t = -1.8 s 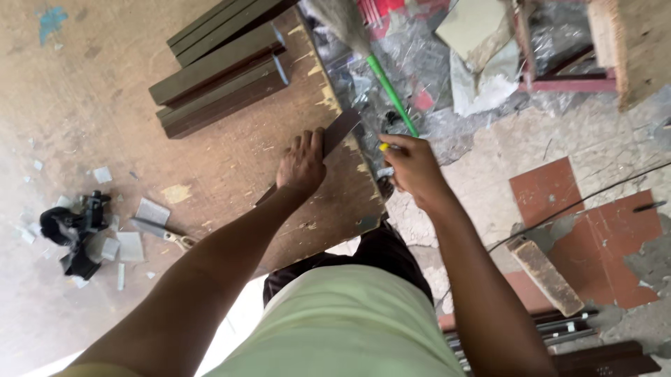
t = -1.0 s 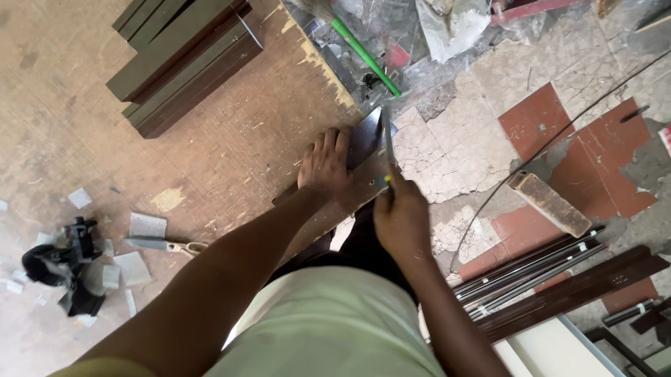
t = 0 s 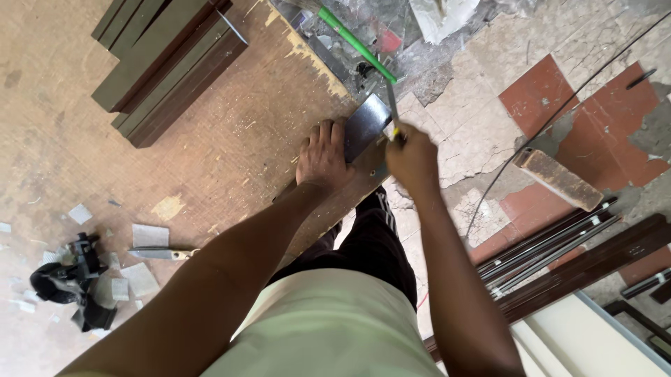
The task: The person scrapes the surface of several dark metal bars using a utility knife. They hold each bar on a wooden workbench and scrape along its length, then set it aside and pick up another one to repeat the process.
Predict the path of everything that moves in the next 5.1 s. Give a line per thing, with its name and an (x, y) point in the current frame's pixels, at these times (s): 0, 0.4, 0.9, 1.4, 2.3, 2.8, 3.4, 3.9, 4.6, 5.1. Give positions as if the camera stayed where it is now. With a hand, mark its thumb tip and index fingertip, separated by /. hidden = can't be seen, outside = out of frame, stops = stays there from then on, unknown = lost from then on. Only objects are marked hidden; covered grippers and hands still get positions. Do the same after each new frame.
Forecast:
dark brown metal bar: (337, 149) (338, 150) (331, 145) (328, 153) (324, 160) (329, 156) (327, 160) (330, 160) (329, 172) (333, 167)
metal file with yellow-black handle: (395, 120) (394, 123) (416, 147) (393, 120) (417, 167) (405, 154) (414, 145) (392, 136) (402, 152) (392, 119)
left hand: (347, 163)/(339, 118) (346, 164)/(334, 118) (325, 153)/(331, 122) (327, 156)/(334, 128) (319, 172)/(319, 148) (333, 176)/(323, 128) (315, 165)/(323, 143) (323, 166)/(325, 147) (315, 173)/(318, 135) (334, 179)/(326, 138)
right hand: (393, 139)/(395, 120) (395, 132)/(395, 117) (417, 175)/(417, 150) (395, 141)/(395, 121) (420, 187)/(418, 169) (410, 180)/(408, 156) (415, 169)/(414, 144) (387, 148)/(390, 127) (400, 176)/(404, 147) (386, 136)/(389, 116)

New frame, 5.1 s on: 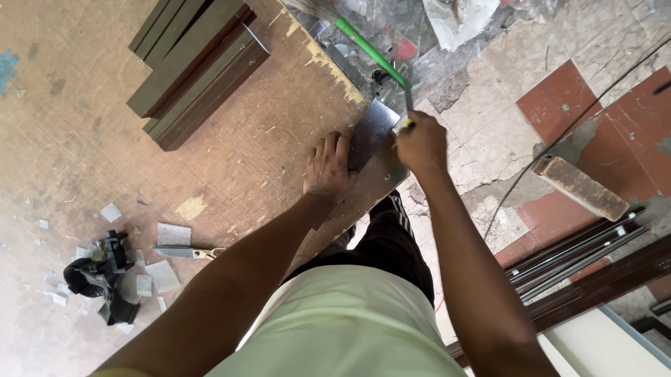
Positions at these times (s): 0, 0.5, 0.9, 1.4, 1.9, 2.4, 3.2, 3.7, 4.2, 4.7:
dark brown metal bar: (351, 159) (345, 158) (293, 139) (257, 125) (332, 146) (337, 137) stops
metal file with yellow-black handle: (409, 113) (413, 121) (418, 128) (426, 147) (400, 144) (380, 137) (382, 107) (369, 106) (377, 97) (369, 128)
left hand: (352, 171)/(345, 132) (344, 176)/(337, 127) (297, 133)/(260, 135) (280, 142)/(242, 103) (306, 139)/(305, 117) (352, 141)/(337, 108) (353, 150)/(332, 111) (350, 146)/(337, 114) (349, 151)/(333, 114) (352, 139)/(334, 114)
right hand: (403, 129)/(405, 110) (412, 137)/(413, 120) (421, 150)/(419, 126) (428, 174)/(428, 150) (401, 173)/(405, 146) (382, 167)/(383, 139) (389, 122)/(384, 103) (377, 118)/(374, 102) (384, 116)/(381, 100) (368, 152)/(369, 127)

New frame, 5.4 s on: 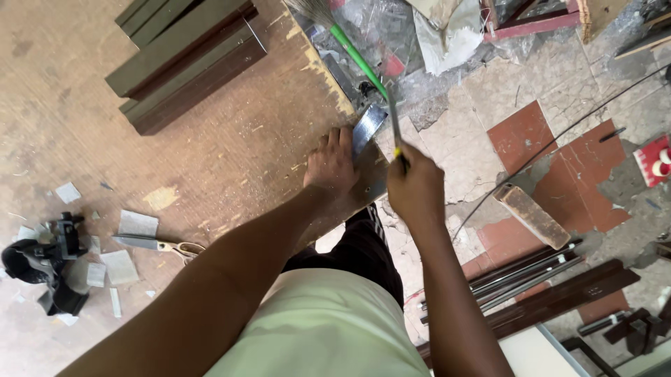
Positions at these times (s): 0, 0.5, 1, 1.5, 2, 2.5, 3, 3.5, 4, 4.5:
dark brown metal bar: (344, 155) (339, 168) (342, 168) (342, 170) (335, 180) (330, 187) (327, 188) (303, 180) (315, 184) (310, 171)
metal file with yellow-black handle: (396, 138) (405, 156) (394, 146) (395, 141) (437, 149) (412, 166) (411, 176) (416, 181) stops
left hand: (361, 164)/(347, 132) (352, 177)/(344, 138) (348, 178)/(345, 141) (350, 181)/(346, 144) (358, 190)/(352, 145) (355, 192)/(365, 153) (343, 198)/(357, 156) (314, 178)/(306, 145) (323, 185)/(321, 162) (311, 171)/(314, 146)
right hand: (394, 156)/(396, 137) (410, 167)/(403, 150) (402, 159)/(395, 145) (407, 155)/(396, 141) (443, 162)/(436, 150) (416, 190)/(413, 166) (414, 190)/(412, 176) (420, 204)/(418, 183) (416, 199)/(418, 177) (418, 201)/(421, 178)

